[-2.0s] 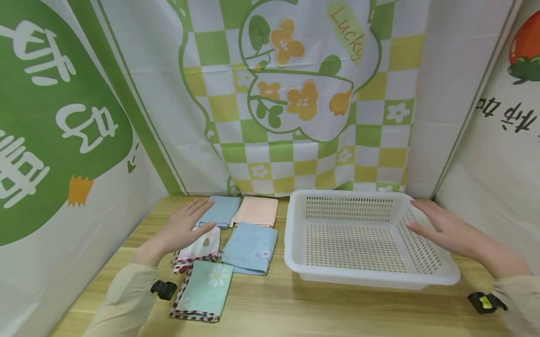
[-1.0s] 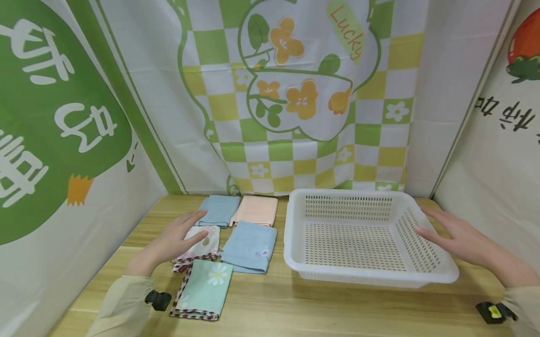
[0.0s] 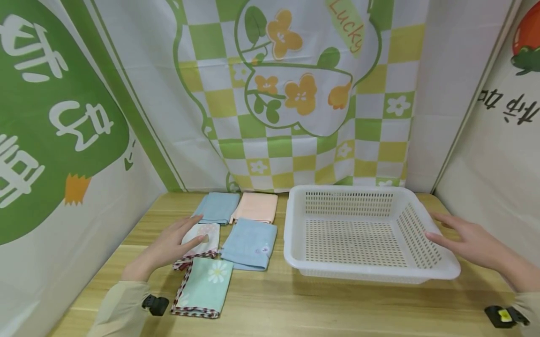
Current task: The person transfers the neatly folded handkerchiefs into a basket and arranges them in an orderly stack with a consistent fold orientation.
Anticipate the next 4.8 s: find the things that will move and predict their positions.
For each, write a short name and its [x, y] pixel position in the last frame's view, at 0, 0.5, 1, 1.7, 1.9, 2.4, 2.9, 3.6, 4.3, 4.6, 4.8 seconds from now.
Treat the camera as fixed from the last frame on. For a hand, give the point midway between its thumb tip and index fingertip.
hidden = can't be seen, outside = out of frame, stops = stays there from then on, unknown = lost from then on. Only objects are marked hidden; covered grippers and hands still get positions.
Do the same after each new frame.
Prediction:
left hand: [198, 225] [196, 229] [194, 234] [193, 237] [193, 236] [192, 237] [192, 238] [192, 239] [193, 244] [192, 247] [193, 250]
right hand: [418, 222] [418, 227] [423, 230] [427, 235] [428, 237] [428, 241] stops

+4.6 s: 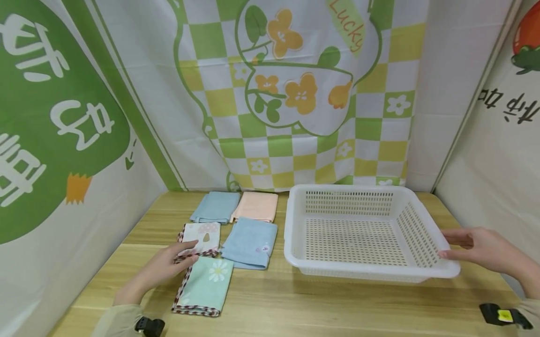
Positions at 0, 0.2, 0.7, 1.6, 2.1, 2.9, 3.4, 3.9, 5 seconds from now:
left hand: [193, 246] [194, 249] [194, 251] [193, 261] [192, 263] [188, 265] stops

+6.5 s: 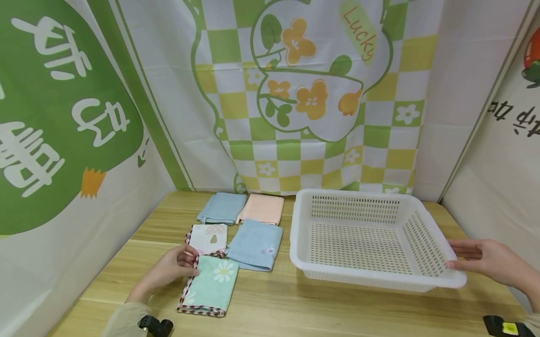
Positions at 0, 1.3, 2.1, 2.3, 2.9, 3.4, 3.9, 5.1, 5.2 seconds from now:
left hand: [194, 261] [192, 267] [192, 268] [192, 269] [192, 272] [194, 273] [196, 269] [200, 262] [200, 260]

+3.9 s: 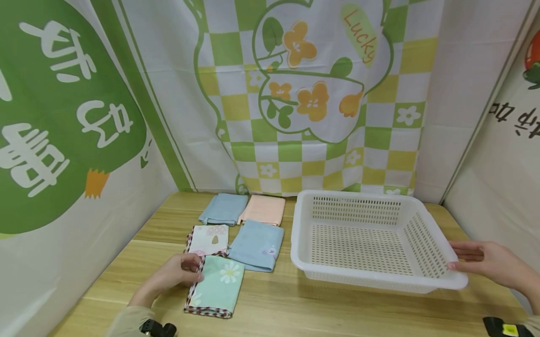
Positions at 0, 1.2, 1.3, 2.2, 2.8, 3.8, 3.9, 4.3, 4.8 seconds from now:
mint green daisy handkerchief with checkered trim: [217, 286] [218, 282] [218, 281] [219, 268] [222, 258] [231, 243] [232, 242] [235, 236] [239, 230]
left hand: [198, 269] [201, 262] [201, 260] [202, 249] [204, 242] [212, 230] [213, 228] [215, 221] [221, 216]

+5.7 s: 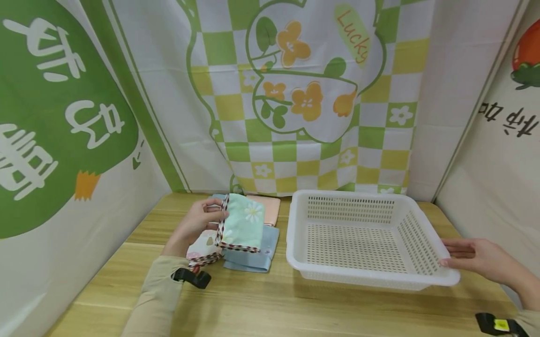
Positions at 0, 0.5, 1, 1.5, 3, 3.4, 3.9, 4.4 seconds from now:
mint green daisy handkerchief with checkered trim: [241, 223] [246, 216] [250, 211] [257, 208] [293, 204] [300, 204] [310, 202] [323, 204]
left hand: [222, 209] [226, 203] [230, 197] [237, 194] [274, 191] [282, 189] [292, 188] [303, 188]

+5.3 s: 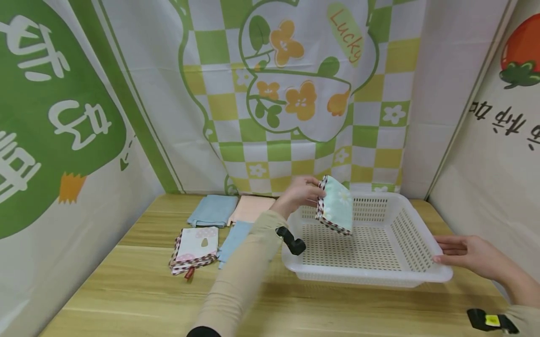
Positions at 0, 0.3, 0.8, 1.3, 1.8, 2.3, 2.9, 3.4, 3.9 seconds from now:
mint green daisy handkerchief with checkered trim: [336, 205] [340, 209] [349, 213] [356, 218] [355, 223] [352, 224] [352, 232] [350, 235] [350, 237]
left hand: [316, 191] [321, 194] [330, 199] [336, 203] [336, 208] [333, 210] [336, 215] stops

